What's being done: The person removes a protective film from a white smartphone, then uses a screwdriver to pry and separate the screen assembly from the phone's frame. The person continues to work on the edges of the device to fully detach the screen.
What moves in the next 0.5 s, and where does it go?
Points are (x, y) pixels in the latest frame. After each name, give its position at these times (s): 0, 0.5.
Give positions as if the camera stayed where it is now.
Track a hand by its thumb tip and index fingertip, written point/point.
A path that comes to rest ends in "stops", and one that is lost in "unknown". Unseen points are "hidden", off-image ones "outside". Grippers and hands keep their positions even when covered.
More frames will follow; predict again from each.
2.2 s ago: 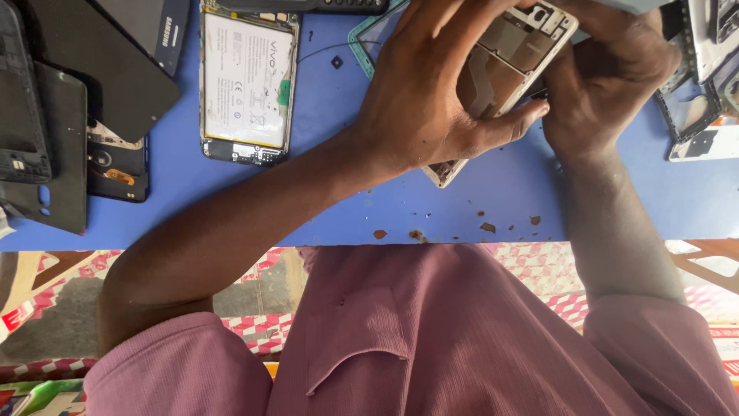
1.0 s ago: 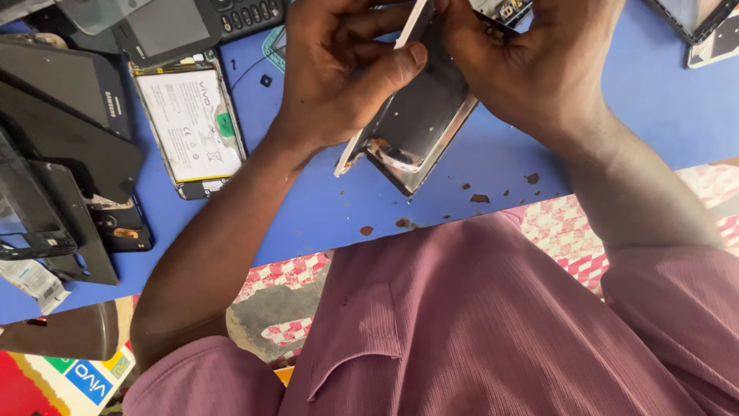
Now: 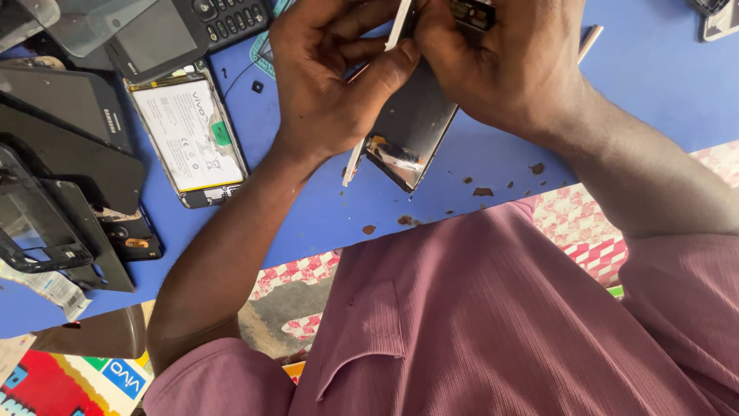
left hand: (404, 49)/outside (396, 42)/(385, 13)

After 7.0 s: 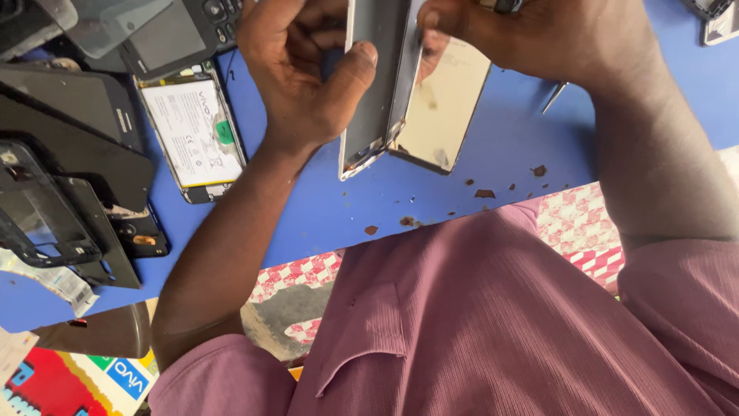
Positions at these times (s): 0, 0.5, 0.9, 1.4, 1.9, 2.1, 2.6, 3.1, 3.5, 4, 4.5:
white smartphone frame: (376, 75) (413, 36) (370, 21) (368, 5) outside (392, 22) (386, 3) outside (362, 5) (341, 17) (329, 20)
white-bezel screen assembly: hidden hidden (456, 25) (458, 2) outside outside outside outside outside outside outside
left hand: (361, 42)/outside (423, 56)/outside outside outside (321, 2)/outside (356, 10)/outside (347, 11)/outside (367, 29)/outside (375, 43)/outside (383, 19)/outside (373, 7)/outside

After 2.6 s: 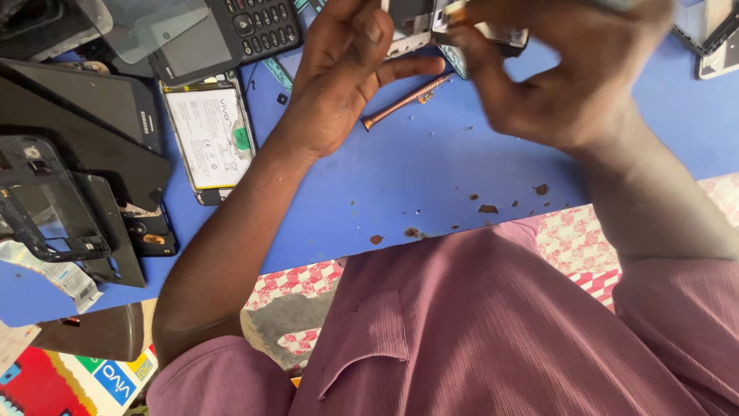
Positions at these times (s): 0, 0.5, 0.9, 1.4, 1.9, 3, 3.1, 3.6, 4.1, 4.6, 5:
white smartphone frame: (406, 23) (389, 16) (383, 24) (362, 34) (351, 36) (342, 39) (366, 37) (305, 24) (309, 31) (320, 36) (334, 39)
white-bezel screen assembly: (479, 23) (454, 4) (456, 6) (474, 10) (462, 14) (459, 22) (449, 23) (291, 12) (293, 37) (310, 33) (325, 45)
grey printed protective film sheet: hidden hidden hidden hidden hidden hidden (504, 8) outside (510, 16) outside (579, 41)
left hand: (372, 27)/(394, 0) (387, 45)/outside (393, 59)/outside (401, 38)/(379, 6) (393, 27)/(375, 9) (380, 23)/(361, 11) (365, 15)/(352, 4) (313, 5)/outside (311, 18)/outside (330, 14)/outside (341, 22)/outside
right hand: (495, 38)/(497, 26) (519, 1)/(529, 3) (489, 9)/(479, 8) (455, 14)/(449, 25) (457, 13)/(445, 19) (482, 4)/(471, 27) outside/(489, 13) outside (474, 71)/outside (453, 60)/(462, 49) (464, 67)/(468, 60)

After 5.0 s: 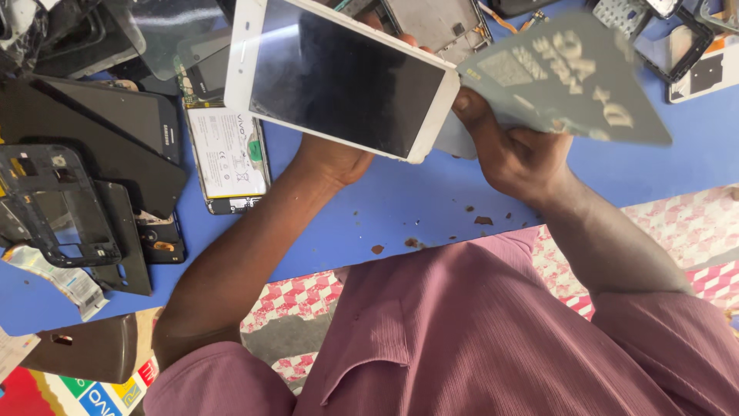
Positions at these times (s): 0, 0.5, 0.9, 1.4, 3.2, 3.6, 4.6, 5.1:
white smartphone frame: (349, 72) (364, 77) (363, 76) (371, 80) (427, 104) (419, 71) (399, 67) (368, 83)
white-bezel screen assembly: (341, 76) (359, 77) (358, 78) (386, 87) (481, 156) (488, 147) (511, 117) (495, 68)
grey printed protective film sheet: (560, 83) (545, 90) (544, 65) (482, 75) (458, 31) outside (561, 34) (536, 120)
left hand: (357, 58)/(382, 33) (378, 84)/(378, 76) (390, 100)/(388, 78) (416, 126)/(409, 107) (478, 159)/(482, 122) (456, 132)/(461, 93) (454, 105)/(452, 84) (405, 112)/(387, 52)
right hand: (463, 100)/(467, 95) (467, 94)/(481, 87) (476, 94)/(476, 93) (479, 74)/(508, 106) outside outside (527, 132)/(537, 113) (515, 94)/(536, 66)

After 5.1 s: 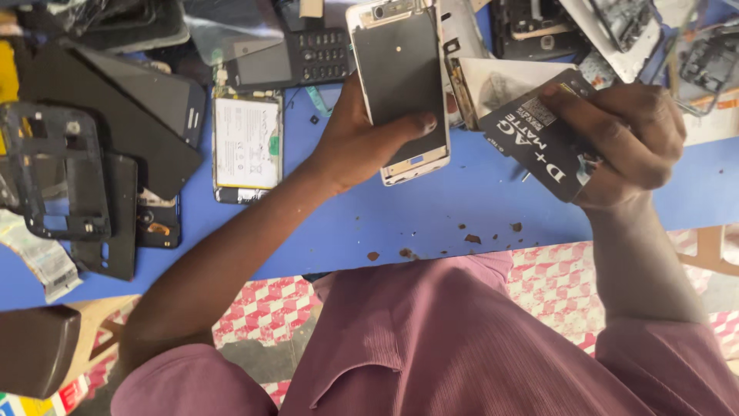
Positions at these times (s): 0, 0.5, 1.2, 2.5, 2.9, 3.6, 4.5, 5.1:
white smartphone frame: (400, 87) (376, 71) (387, 95) (399, 89) (388, 86) (376, 75) (340, 76) (398, 66)
white-bezel screen assembly: (508, 92) (470, 86) (486, 108) (490, 97) (488, 92) (493, 81) (427, 2) outside
grey printed protective film sheet: (545, 133) (495, 122) (593, 75) (605, 21) stops
left hand: (428, 117)/(420, 63) (407, 89)/(409, 44) (407, 114)/(404, 86) (413, 109)/(412, 84) (405, 100)/(417, 70) (401, 99)/(407, 62) (333, 83)/(372, 39) (370, 58)/(430, 44)
right hand: (527, 112)/(549, 89) (464, 130)/(484, 112) (570, 66)/(589, 38) (459, 26)/(453, 35) (474, 25)/(475, 42) (469, 98)/(493, 10) (441, 48)/outside (476, 157)/(487, 113)

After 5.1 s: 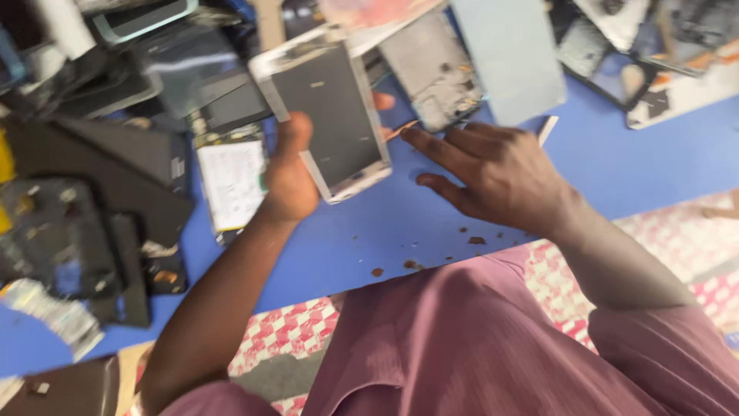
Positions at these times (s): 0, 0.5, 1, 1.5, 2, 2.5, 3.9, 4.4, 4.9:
white smartphone frame: (324, 113) (330, 118) (347, 137) (346, 142) (369, 149) (356, 142) (354, 130) (362, 154) (362, 172)
copper-coloured screwdriver: (398, 131) (443, 181) (459, 116) (394, 84) (376, 76) (389, 95) (397, 90) (391, 81) (386, 78)
left hand: (291, 115)/(356, 85) (251, 94)/(349, 69) (280, 96)/(368, 81) (267, 89)/(369, 91) (320, 119)/(356, 100) (296, 113)/(356, 88) (318, 116)/(344, 80) (372, 211)/(369, 115) (405, 237)/(373, 107)
right hand: (426, 175)/(427, 134) (427, 192)/(427, 177) (425, 114)/(416, 95) (389, 84)/(362, 70) (391, 86)/(364, 68) (388, 101)/(372, 73) (387, 100)/(376, 74) (376, 121)/(360, 95) (372, 121)/(367, 108)

